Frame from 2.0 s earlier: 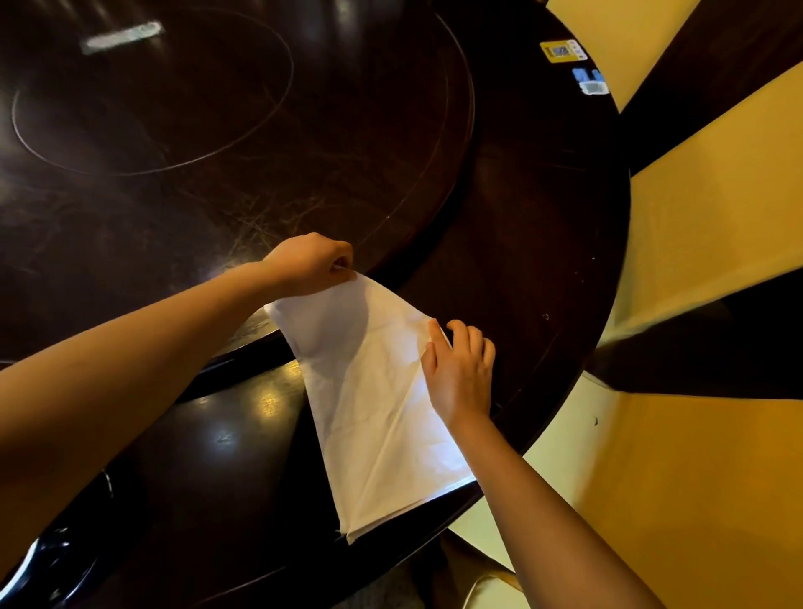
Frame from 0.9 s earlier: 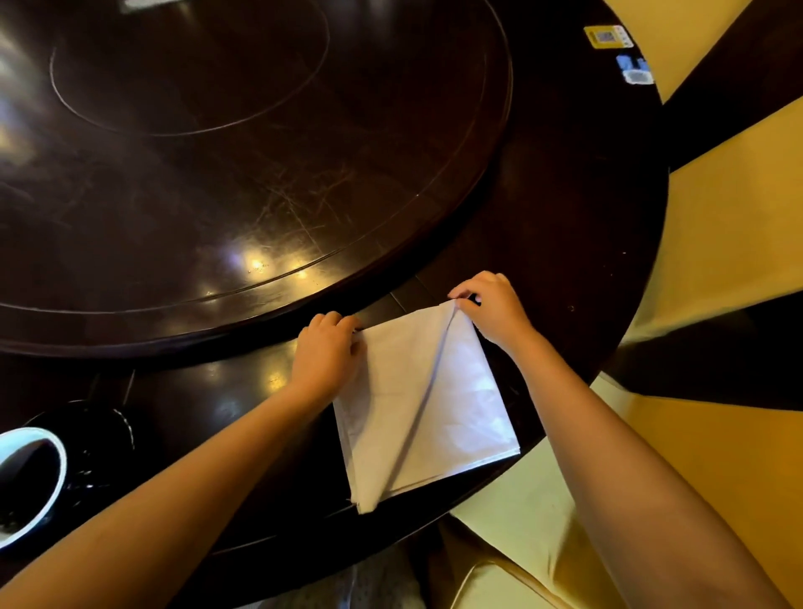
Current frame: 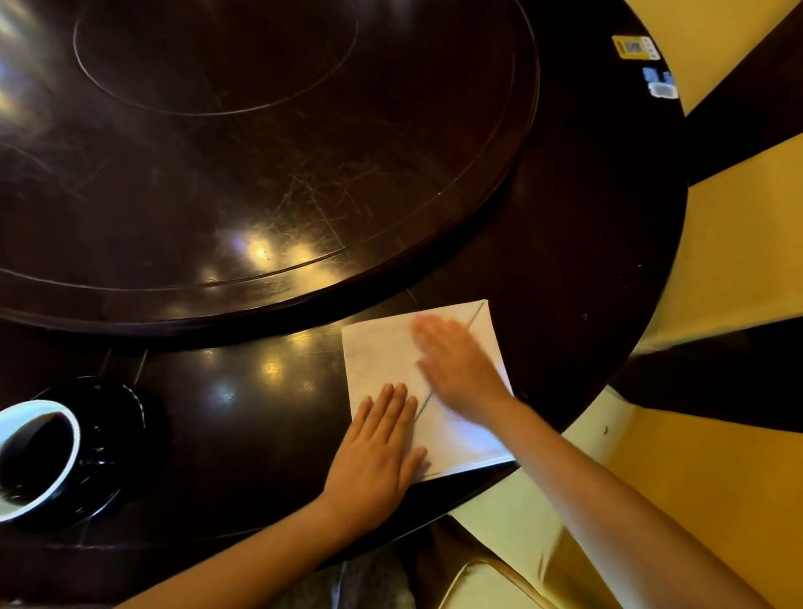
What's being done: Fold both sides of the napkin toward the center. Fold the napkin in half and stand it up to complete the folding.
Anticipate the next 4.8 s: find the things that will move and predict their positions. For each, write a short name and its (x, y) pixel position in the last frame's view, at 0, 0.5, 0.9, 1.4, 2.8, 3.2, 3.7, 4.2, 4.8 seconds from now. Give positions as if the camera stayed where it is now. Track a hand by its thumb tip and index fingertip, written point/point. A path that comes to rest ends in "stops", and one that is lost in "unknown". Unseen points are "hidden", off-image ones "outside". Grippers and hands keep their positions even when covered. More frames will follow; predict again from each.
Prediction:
white cloth napkin: (427, 393) (433, 392) (434, 394) (429, 394) (427, 398) (437, 404) (452, 397) (476, 370) (481, 381)
left hand: (422, 444)/(409, 400) (423, 456)/(408, 402) (424, 456)/(407, 402) (426, 455)/(407, 409) (405, 363)/(398, 329) (358, 332)/(362, 314) (364, 346)/(358, 345) (363, 325)/(370, 298) (354, 295)/(365, 300)
right hand: (419, 348)/(414, 326) (479, 294)/(497, 265) (449, 329)/(458, 300) (364, 369)/(344, 338) (512, 435)/(523, 426) (528, 449)/(534, 451) (556, 418)/(559, 405) (607, 382)/(613, 349) (623, 375)/(617, 379)

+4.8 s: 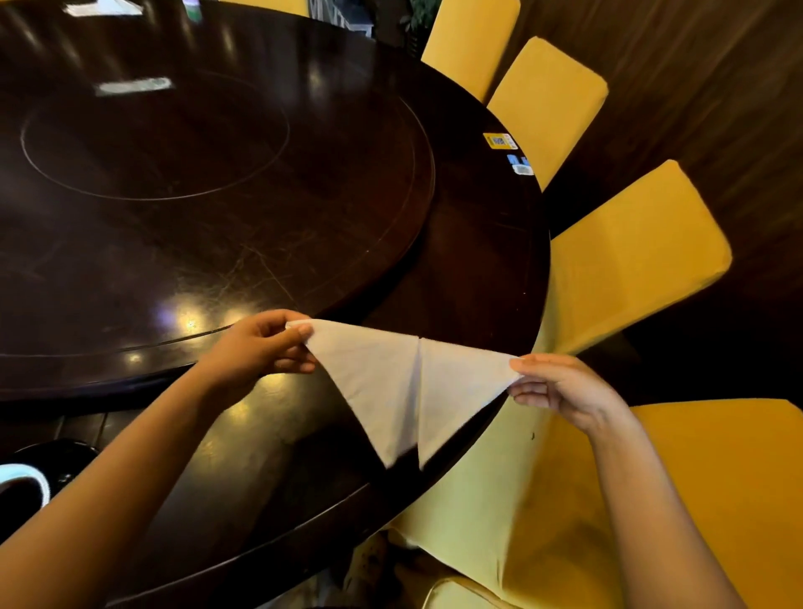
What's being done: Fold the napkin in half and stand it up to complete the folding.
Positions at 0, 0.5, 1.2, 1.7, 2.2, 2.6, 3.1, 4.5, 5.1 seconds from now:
white cloth napkin: (412, 382) (396, 408) (394, 405) (394, 407) (387, 404) (391, 404) (391, 405) (376, 397) (371, 404)
left hand: (309, 328)/(318, 331) (314, 371)/(309, 366) (387, 475)/(389, 464) (389, 475)/(397, 451) (401, 470)/(401, 459) (399, 464)/(396, 459) (392, 480)/(394, 459) (351, 434)/(348, 437) (350, 438)/(346, 449)
right hand: (508, 364)/(505, 368) (469, 376)/(481, 379) (401, 458)/(405, 458) (392, 460)/(393, 454) (399, 404)/(405, 384) (405, 401)/(410, 372) (459, 389)/(464, 390) (362, 336)/(364, 339) (347, 373)/(359, 335)

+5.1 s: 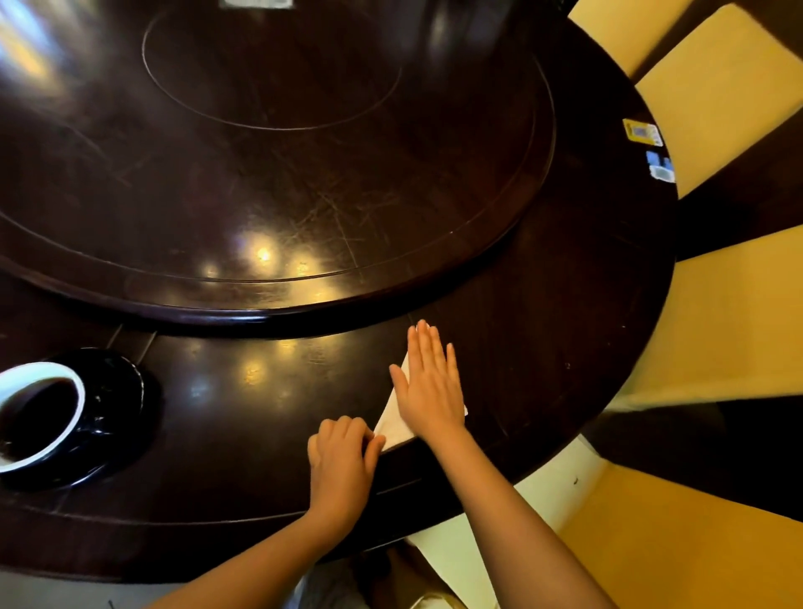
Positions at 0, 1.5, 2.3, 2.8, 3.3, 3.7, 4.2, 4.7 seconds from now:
white cloth napkin: (412, 404) (420, 396) (401, 417) (291, 409) (197, 396) (215, 401) (232, 399) (220, 407)
left hand: (380, 434)/(373, 445) (414, 474)/(405, 417) (382, 422)/(391, 418) (269, 443)/(268, 461) (179, 467)/(182, 463) (197, 479)/(190, 470) (187, 483)/(185, 477) (192, 495)/(179, 496)
right hand: (395, 364)/(418, 324) (427, 373)/(435, 372) (401, 326)/(423, 370) (292, 298)/(315, 350) (186, 333)/(188, 351) (246, 375)/(227, 367) (297, 378)/(293, 365) (196, 340)/(225, 354)

